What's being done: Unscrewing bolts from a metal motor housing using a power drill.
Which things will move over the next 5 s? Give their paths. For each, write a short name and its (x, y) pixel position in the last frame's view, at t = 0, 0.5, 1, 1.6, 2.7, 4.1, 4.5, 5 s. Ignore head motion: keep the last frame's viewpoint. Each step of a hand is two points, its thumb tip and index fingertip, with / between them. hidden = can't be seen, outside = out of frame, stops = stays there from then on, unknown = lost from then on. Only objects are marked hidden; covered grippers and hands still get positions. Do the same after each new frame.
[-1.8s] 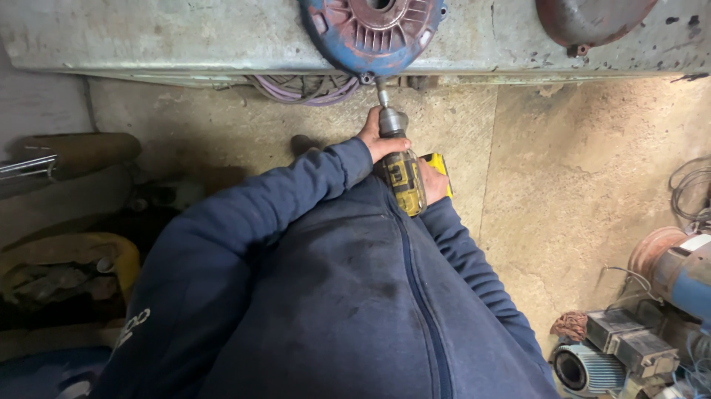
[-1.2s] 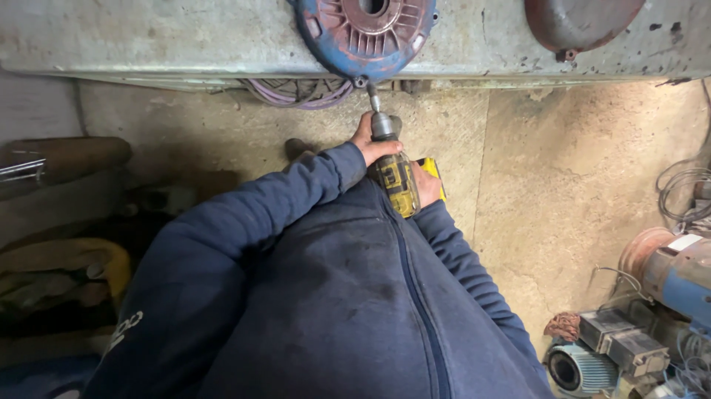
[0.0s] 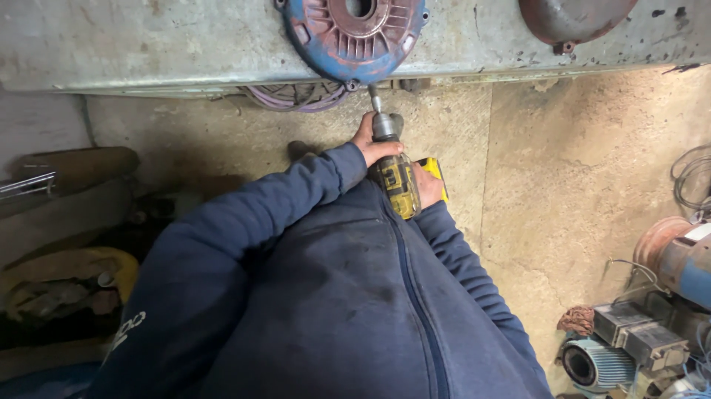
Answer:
left hand: (401, 148)/(386, 113) (400, 149)/(386, 117) (398, 149)/(383, 113) (399, 148)/(382, 112) (404, 152)/(391, 112) (396, 139)/(390, 112) stops
right hand: (395, 180)/(405, 173) (396, 179)/(405, 172) (395, 179)/(405, 174) (394, 181)/(405, 176) (396, 180)/(403, 170) (407, 157)/(403, 164) (396, 167)/(397, 170) (403, 158)/(399, 161)

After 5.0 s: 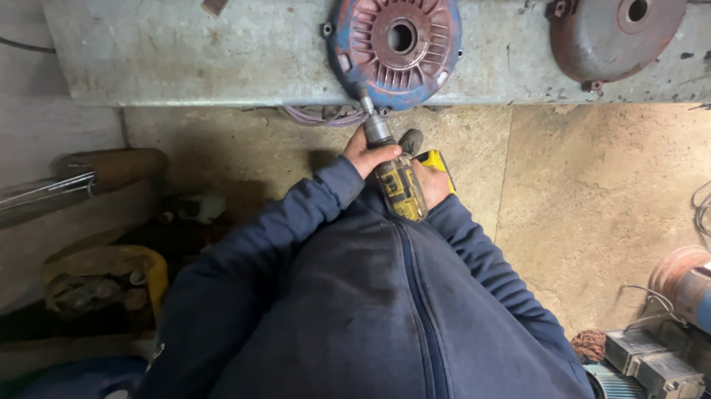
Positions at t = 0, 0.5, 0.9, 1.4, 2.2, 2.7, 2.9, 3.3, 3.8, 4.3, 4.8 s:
yellow and black cordless drill: (398, 180) (396, 181) (397, 183) (390, 185) (382, 183) (381, 179) (382, 180) (383, 176) stops
left hand: (397, 149)/(388, 125) (395, 153)/(381, 131) (397, 154)/(384, 128) (392, 156)/(378, 132) (385, 154)/(374, 129) (384, 151)/(373, 125) stops
right hand: (408, 171)/(404, 174) (409, 170)/(407, 178) (413, 169)/(409, 177) (395, 188)/(395, 188) (389, 185)/(397, 187) (384, 184)/(392, 177) (387, 181)/(394, 178) stops

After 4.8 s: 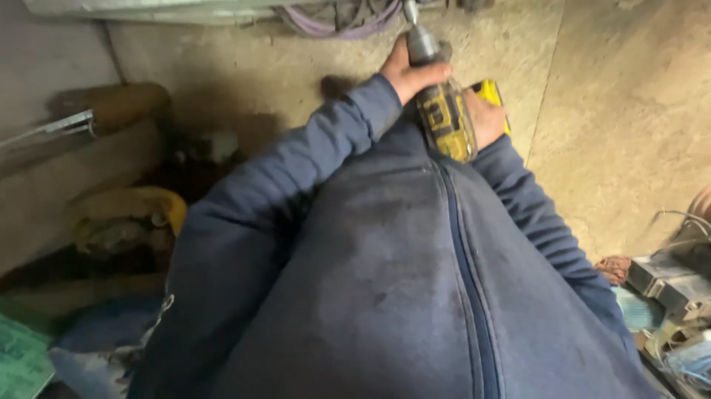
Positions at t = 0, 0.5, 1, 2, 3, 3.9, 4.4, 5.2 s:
left hand: (446, 77)/(433, 46) (451, 69)/(433, 44) (450, 67)/(432, 41) (459, 70)/(443, 36) (447, 68)/(429, 35) (445, 68)/(426, 39) (451, 72)/(434, 36) (448, 64)/(431, 36)
right hand: (447, 114)/(459, 115) (441, 113)/(458, 112) (451, 108)/(458, 113) (464, 96)/(463, 106) (449, 108)/(458, 105) (438, 119)/(451, 111) (452, 102)/(454, 104) (458, 98)/(459, 102)

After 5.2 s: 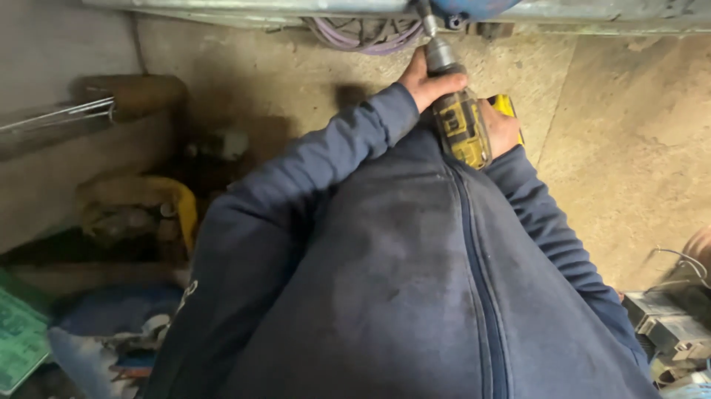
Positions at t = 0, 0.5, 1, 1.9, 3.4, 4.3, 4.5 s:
yellow and black cordless drill: (458, 117) (458, 118) (456, 125) (446, 122) (445, 113) stops
left hand: (462, 86)/(447, 60) (462, 85)/(446, 61) (461, 83)/(444, 62) (455, 81)/(438, 57) (452, 76)/(441, 52) stops
right hand: (469, 120)/(469, 124) (463, 122)/(469, 119) (456, 130)/(468, 127) (447, 127)/(459, 127) (445, 119)/(457, 116) stops

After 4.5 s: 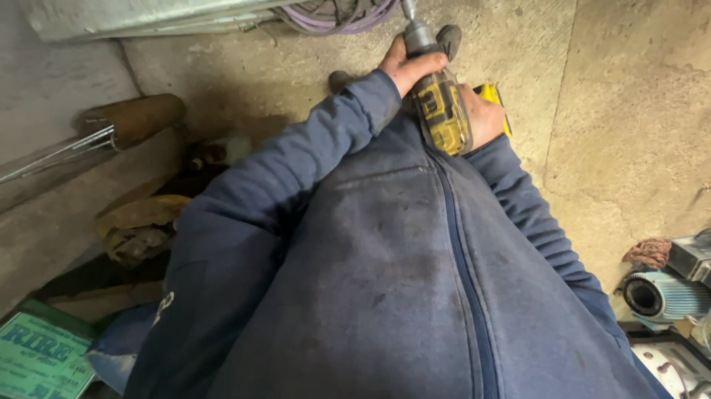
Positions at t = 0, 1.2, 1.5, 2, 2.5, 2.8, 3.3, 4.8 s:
yellow and black cordless drill: (439, 102) (444, 102) (447, 100) (443, 99) (441, 106) (441, 102) (438, 101) (426, 109)
left hand: (441, 61)/(426, 37) (445, 63)/(429, 37) (445, 60)/(429, 39) (444, 61)/(433, 42) (445, 65)/(434, 37) (445, 63)/(436, 39) (442, 62)/(433, 34) (427, 51)/(431, 48)
right hand: (437, 114)/(450, 105) (443, 116)/(459, 107) (446, 114)/(457, 100) (440, 114)/(455, 104) (445, 108)/(456, 104) (443, 106)/(457, 102) (445, 102)/(457, 104) (442, 114)/(452, 91)

